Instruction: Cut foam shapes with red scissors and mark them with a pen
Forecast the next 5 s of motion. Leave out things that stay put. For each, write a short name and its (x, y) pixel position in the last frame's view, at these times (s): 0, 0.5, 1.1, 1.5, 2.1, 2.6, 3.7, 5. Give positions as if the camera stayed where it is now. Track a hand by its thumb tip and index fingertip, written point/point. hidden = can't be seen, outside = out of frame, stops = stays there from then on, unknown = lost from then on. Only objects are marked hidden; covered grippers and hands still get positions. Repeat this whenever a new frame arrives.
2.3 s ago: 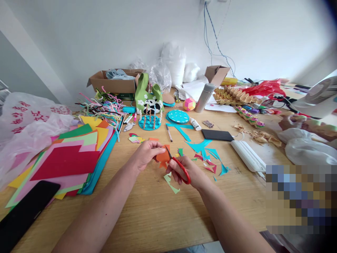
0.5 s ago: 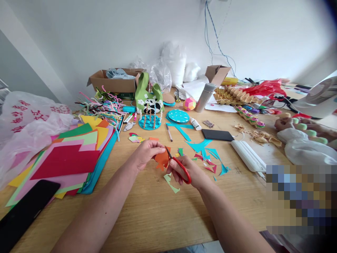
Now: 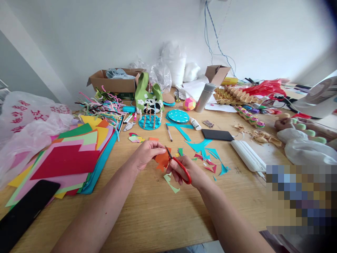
red scissors: (179, 164) (178, 165) (179, 166) (178, 165) (178, 166) (179, 166) (165, 179) (180, 164)
orange foam fish cutout: (162, 158) (159, 158) (158, 160) (158, 161) (157, 160) (155, 159) (127, 140) (133, 138)
left hand: (168, 151)/(166, 152) (167, 150)/(165, 151) (166, 152)/(164, 153) (166, 153)/(164, 154) (166, 152)/(164, 153) (167, 153)/(164, 153) (135, 132)/(132, 133) (137, 142)/(137, 133)
right hand: (167, 160)/(169, 176) (168, 161)/(169, 176) (168, 163)/(169, 177) (168, 163)/(168, 177) (167, 163)/(169, 177) (166, 167)/(170, 177) (155, 183)/(164, 178) (171, 157)/(176, 162)

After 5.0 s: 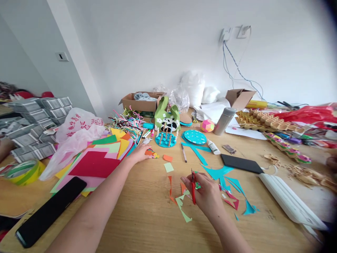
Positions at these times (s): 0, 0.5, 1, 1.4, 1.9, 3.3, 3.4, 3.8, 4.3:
red scissors: (193, 187) (201, 184) (209, 181) (189, 183) (183, 191) (188, 208) (201, 203) (211, 251) (194, 234)
small orange foam piece: (168, 158) (168, 158) (168, 158) (168, 158) (168, 158) (221, 187) hidden hidden hidden
light green foam square: (168, 167) (168, 167) (168, 167) (168, 167) (168, 167) (202, 187) hidden hidden hidden
left hand: (152, 157)/(153, 148) (157, 153)/(157, 147) (172, 173)/(175, 167) (154, 169)/(158, 160) (147, 175)/(151, 168) (146, 175)/(147, 167) stops
right hand: (183, 178)/(189, 184) (191, 173)/(196, 181) (200, 168)/(203, 179) (182, 179)/(183, 173) (177, 189)/(182, 188) (184, 216)/(188, 204) (195, 211)/(198, 200) (212, 251)/(203, 232) (194, 246)/(195, 229)

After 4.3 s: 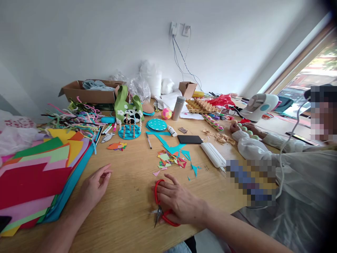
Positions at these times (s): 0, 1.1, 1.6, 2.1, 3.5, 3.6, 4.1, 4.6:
red scissors: (161, 207) (175, 170) (165, 166) (155, 161) (144, 162) (143, 163) (140, 159) (142, 156)
pile of colorful foam scraps: (170, 160) (178, 154) (179, 155) (179, 154) (173, 154) stops
left hand: (110, 173)/(111, 166) (108, 175)/(108, 168) (107, 176)/(107, 168) (108, 175)/(109, 168) (111, 178)/(114, 172) (112, 179)/(116, 174) (111, 179)/(116, 171) (115, 156)/(120, 148)
right hand: (161, 217)/(161, 202) (168, 179)/(172, 173) (158, 174)/(164, 168) (153, 166)/(156, 163) (148, 162)/(152, 161) (147, 164)/(149, 164) (145, 160)/(146, 160) (147, 158)/(146, 157)

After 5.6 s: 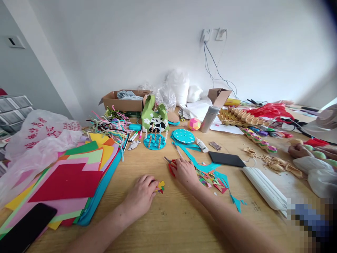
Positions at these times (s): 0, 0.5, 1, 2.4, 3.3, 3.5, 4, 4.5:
red scissors: (172, 166) (171, 163) (171, 163) (171, 163) (174, 162) (178, 159) stops
orange foam fish cutout: (145, 174) (147, 189) (147, 189) (154, 176) (163, 204) (162, 199) (159, 199) (157, 194)
white pen: (177, 150) (175, 149) (181, 148) (167, 170) (186, 156) (189, 154) (167, 185) (160, 181)
stack of colorful foam cutouts: (159, 186) (153, 181) stops
left hand: (153, 193)/(161, 186) outside/(137, 240) unknown
right hand: (173, 166)/(176, 167) (180, 152)/(180, 152) (183, 150)/(178, 148) (160, 184)/(159, 177) (180, 166)/(177, 163) (184, 163)/(181, 159) (167, 196)/(161, 196) (162, 193)/(154, 187)

